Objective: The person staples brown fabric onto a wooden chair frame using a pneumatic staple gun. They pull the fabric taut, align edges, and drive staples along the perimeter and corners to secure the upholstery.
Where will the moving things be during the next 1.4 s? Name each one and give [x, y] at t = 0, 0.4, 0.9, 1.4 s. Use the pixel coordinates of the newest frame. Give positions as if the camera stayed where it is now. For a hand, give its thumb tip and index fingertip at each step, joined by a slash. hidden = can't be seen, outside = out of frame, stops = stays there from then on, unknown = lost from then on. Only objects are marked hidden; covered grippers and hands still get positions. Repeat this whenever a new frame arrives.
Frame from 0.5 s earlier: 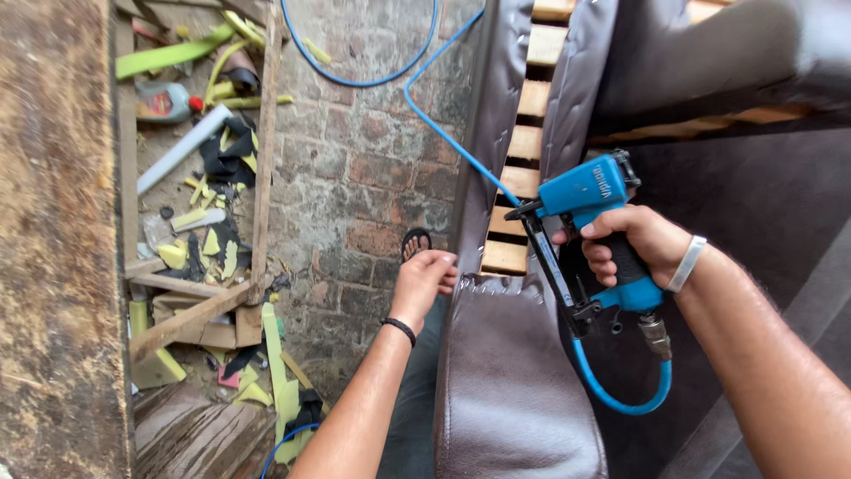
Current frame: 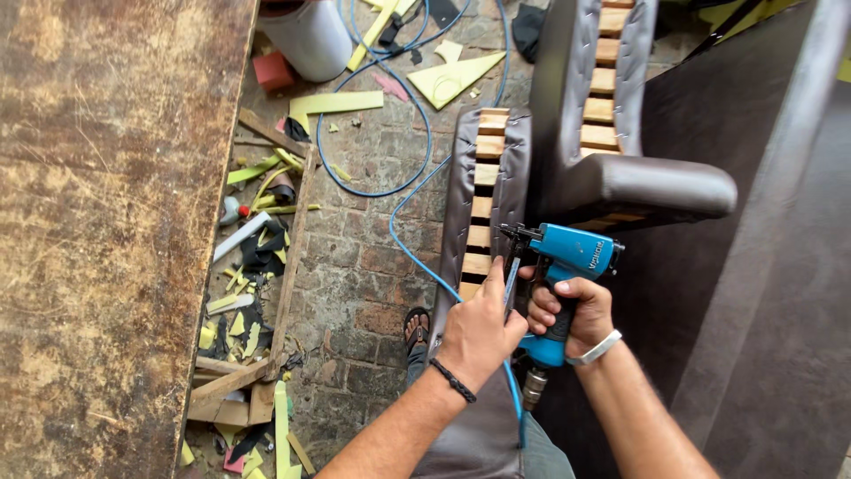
blue pneumatic staple gun: [556, 273] [659, 251] [626, 257] [503, 331]
left hand: [522, 314]/[496, 253] [660, 354]/[616, 262] [559, 265]/[592, 302] [449, 395]/[439, 378]
right hand: [566, 286]/[527, 275] [677, 263]/[639, 253] [643, 267]/[594, 259] [525, 353]/[520, 318]

